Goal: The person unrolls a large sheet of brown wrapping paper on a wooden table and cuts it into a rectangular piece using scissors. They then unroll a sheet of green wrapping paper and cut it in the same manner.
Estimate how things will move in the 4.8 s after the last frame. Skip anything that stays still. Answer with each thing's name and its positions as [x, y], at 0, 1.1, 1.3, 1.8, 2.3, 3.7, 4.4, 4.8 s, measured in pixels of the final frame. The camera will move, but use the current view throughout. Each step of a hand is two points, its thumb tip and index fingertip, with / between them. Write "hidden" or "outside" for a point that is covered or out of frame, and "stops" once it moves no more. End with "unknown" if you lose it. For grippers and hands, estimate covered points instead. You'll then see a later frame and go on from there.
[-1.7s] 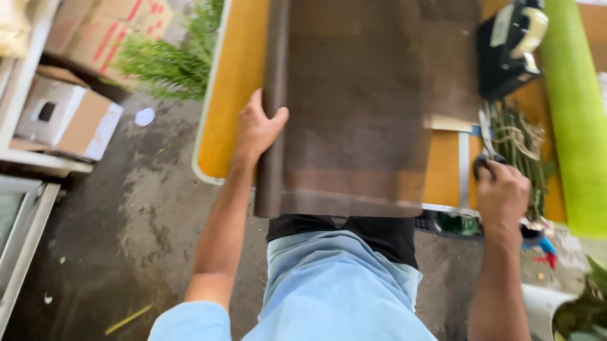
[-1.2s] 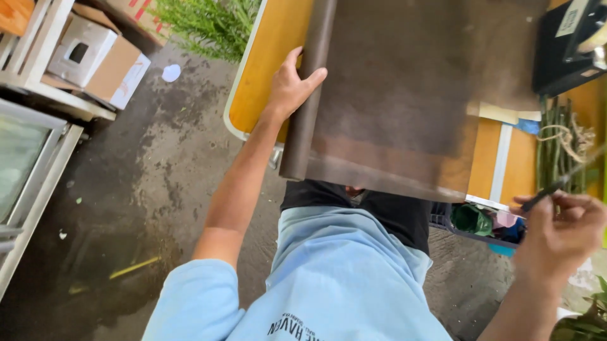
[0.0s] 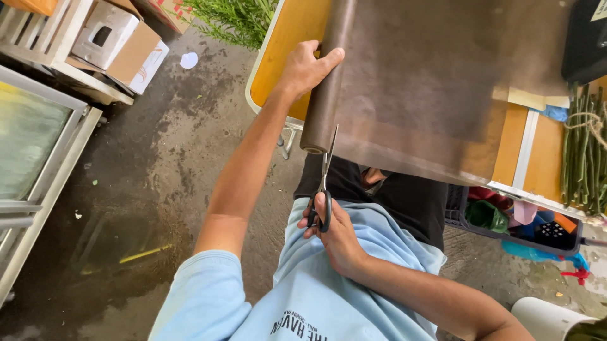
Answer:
black-handled scissors: [324, 188] [324, 180] [323, 176] [322, 175] [322, 163] [328, 164] [335, 146] [332, 143]
left hand: [342, 51]/[327, 64] [338, 51]/[335, 61] [335, 49]/[336, 58] [329, 48]/[332, 59] [327, 50]/[329, 57] [300, 125]/[336, 145] [313, 143]/[328, 158] [311, 144]/[324, 159]
right hand: [320, 196]/[310, 210] [316, 192]/[317, 202] [318, 184]/[313, 197] [315, 184]/[316, 196] [316, 169]/[315, 182] [319, 169]/[315, 183] [326, 151]/[322, 169] [325, 146]/[321, 166]

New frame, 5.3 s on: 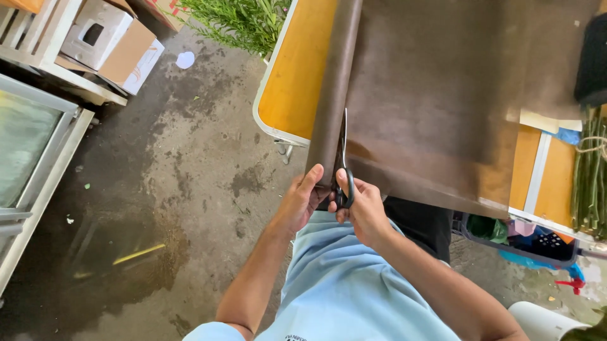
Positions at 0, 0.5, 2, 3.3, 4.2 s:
roll of brown wrapping paper: [338, 66] [338, 69] [342, 63] [347, 39] [338, 33]
black-handled scissors: [343, 167] [344, 162] [348, 133] [361, 75] [357, 41]
left hand: [320, 167]/[333, 179] [319, 169]/[333, 179] [319, 177]/[341, 174] [323, 181]/[345, 185] [313, 180]/[334, 181]
right hand: [336, 170]/[332, 189] [337, 165]/[333, 187] [341, 135]/[339, 157] [355, 74]/[355, 102] [350, 40]/[353, 68]

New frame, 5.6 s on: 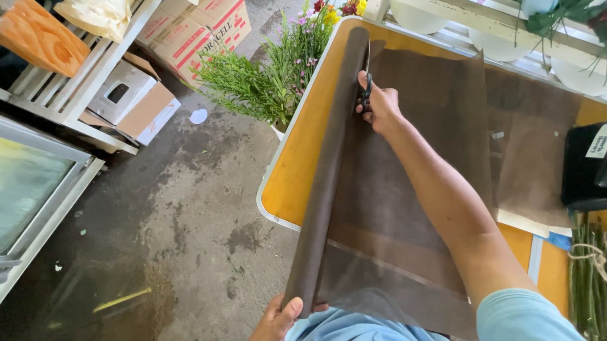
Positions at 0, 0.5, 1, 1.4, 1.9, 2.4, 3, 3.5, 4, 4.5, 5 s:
roll of brown wrapping paper: [330, 152] [334, 162] [342, 145] [351, 149] [346, 154] [396, 173] [449, 177] [447, 166] [470, 181] [472, 182] [460, 182]
cut sheet of brown wrapping paper: hidden [414, 191] [414, 191] [414, 191] [414, 191] [430, 197] [456, 210] [438, 188] stops
black-handled scissors: [366, 79] [384, 55] [536, 192] [576, 291] [574, 292] [577, 296] stops
left hand: [299, 297]/[305, 296] [298, 298]/[308, 298] [309, 284]/[317, 284] [326, 264]/[314, 248] [324, 246]/[309, 231] [376, 269]/[374, 253] [423, 274]/[409, 255] [417, 261]/[401, 243] [460, 274]/[433, 241] [456, 247]/[463, 205] [462, 227]/[460, 201]
right hand: [360, 73]/[365, 91] [374, 50]/[379, 70] [512, 202]/[526, 209] [572, 312]/[587, 316] [583, 308]/[589, 305] [480, 252]/[485, 234] [493, 251]/[504, 227] [505, 232]/[515, 210] [471, 198]/[468, 192] [472, 189]/[477, 180] [461, 190]/[461, 175]

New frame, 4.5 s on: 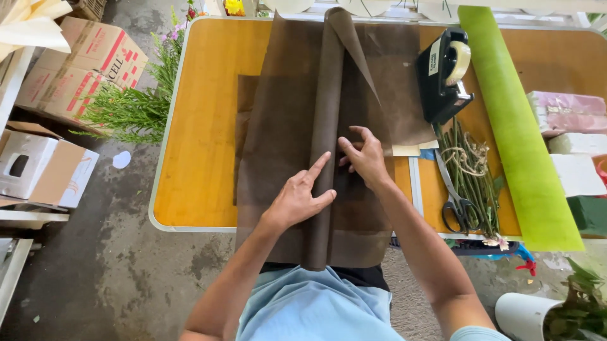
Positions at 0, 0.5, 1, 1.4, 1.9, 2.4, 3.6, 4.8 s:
roll of brown wrapping paper: [325, 133] [320, 136] [297, 137] [279, 137] [254, 132] [268, 122] [258, 127] [229, 122]
cut sheet of brown wrapping paper: [289, 147] [289, 147] [289, 147] [289, 147] [379, 161] [390, 159] [398, 162] [392, 149]
left hand: [332, 194]/[329, 156] [334, 174]/[330, 153] [302, 156]/[307, 131] [289, 158]/[293, 136] [267, 156]/[269, 124] [279, 147]/[281, 114] [270, 144]/[260, 107] [240, 135]/[225, 99]
right hand: [343, 138]/[350, 129] [340, 143]/[335, 130] [352, 142]/[345, 125] [357, 143]/[356, 117] [357, 99]/[365, 70] [381, 100]/[378, 95] [388, 110]/[393, 101] [385, 101]/[386, 89]

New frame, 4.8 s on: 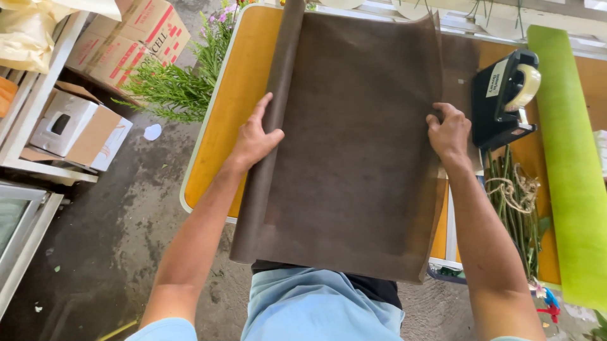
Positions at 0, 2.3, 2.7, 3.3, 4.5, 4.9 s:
cut sheet of brown wrapping paper: [434, 170] hidden [529, 164] [368, 135] stops
left hand: [280, 132]/[271, 93] [338, 145]/[332, 123] [317, 96]/[329, 100] [318, 92]/[310, 71] [302, 86]/[311, 53] [316, 68]/[315, 38]

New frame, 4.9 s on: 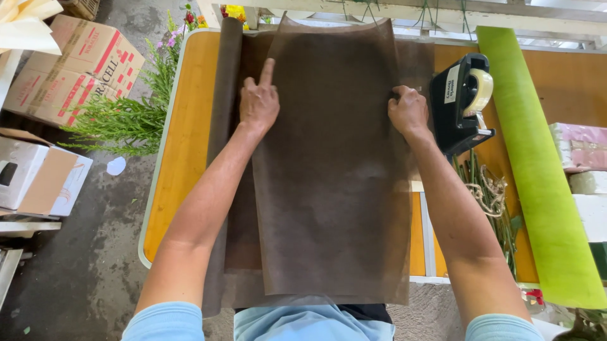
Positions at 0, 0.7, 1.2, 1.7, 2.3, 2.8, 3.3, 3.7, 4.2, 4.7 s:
roll of brown wrapping paper: [220, 147] [220, 147] [220, 147] [220, 147] [220, 147] [220, 147] [220, 147] [220, 147] [187, 185] [208, 177]
cut sheet of brown wrapping paper: [332, 156] [328, 160] [333, 165] [332, 159] [330, 161] [330, 161] [330, 161] [330, 161] [330, 161] [318, 165]
black tape dispenser: [462, 102] [462, 102] [462, 102] [462, 102] [462, 104] [442, 92] [392, 91] [390, 103] stops
left hand: [272, 92]/[267, 62] [290, 117]/[266, 96] [292, 115]/[267, 93] [384, 172]/[375, 146] [411, 202]/[406, 161] [411, 204]/[407, 160] [411, 207]/[399, 163] [303, 244]/[300, 214] [242, 264]/[237, 224] [223, 214]/[200, 184]
right hand: [394, 99]/[394, 89] [391, 113]/[388, 97] [386, 231]/[384, 211] [383, 246]/[386, 229] [451, 131]/[479, 116] [432, 123]/[472, 98] [376, 126]/[416, 88] [362, 271]/[364, 258] [372, 289]/[359, 278] [249, 320]/[239, 295]

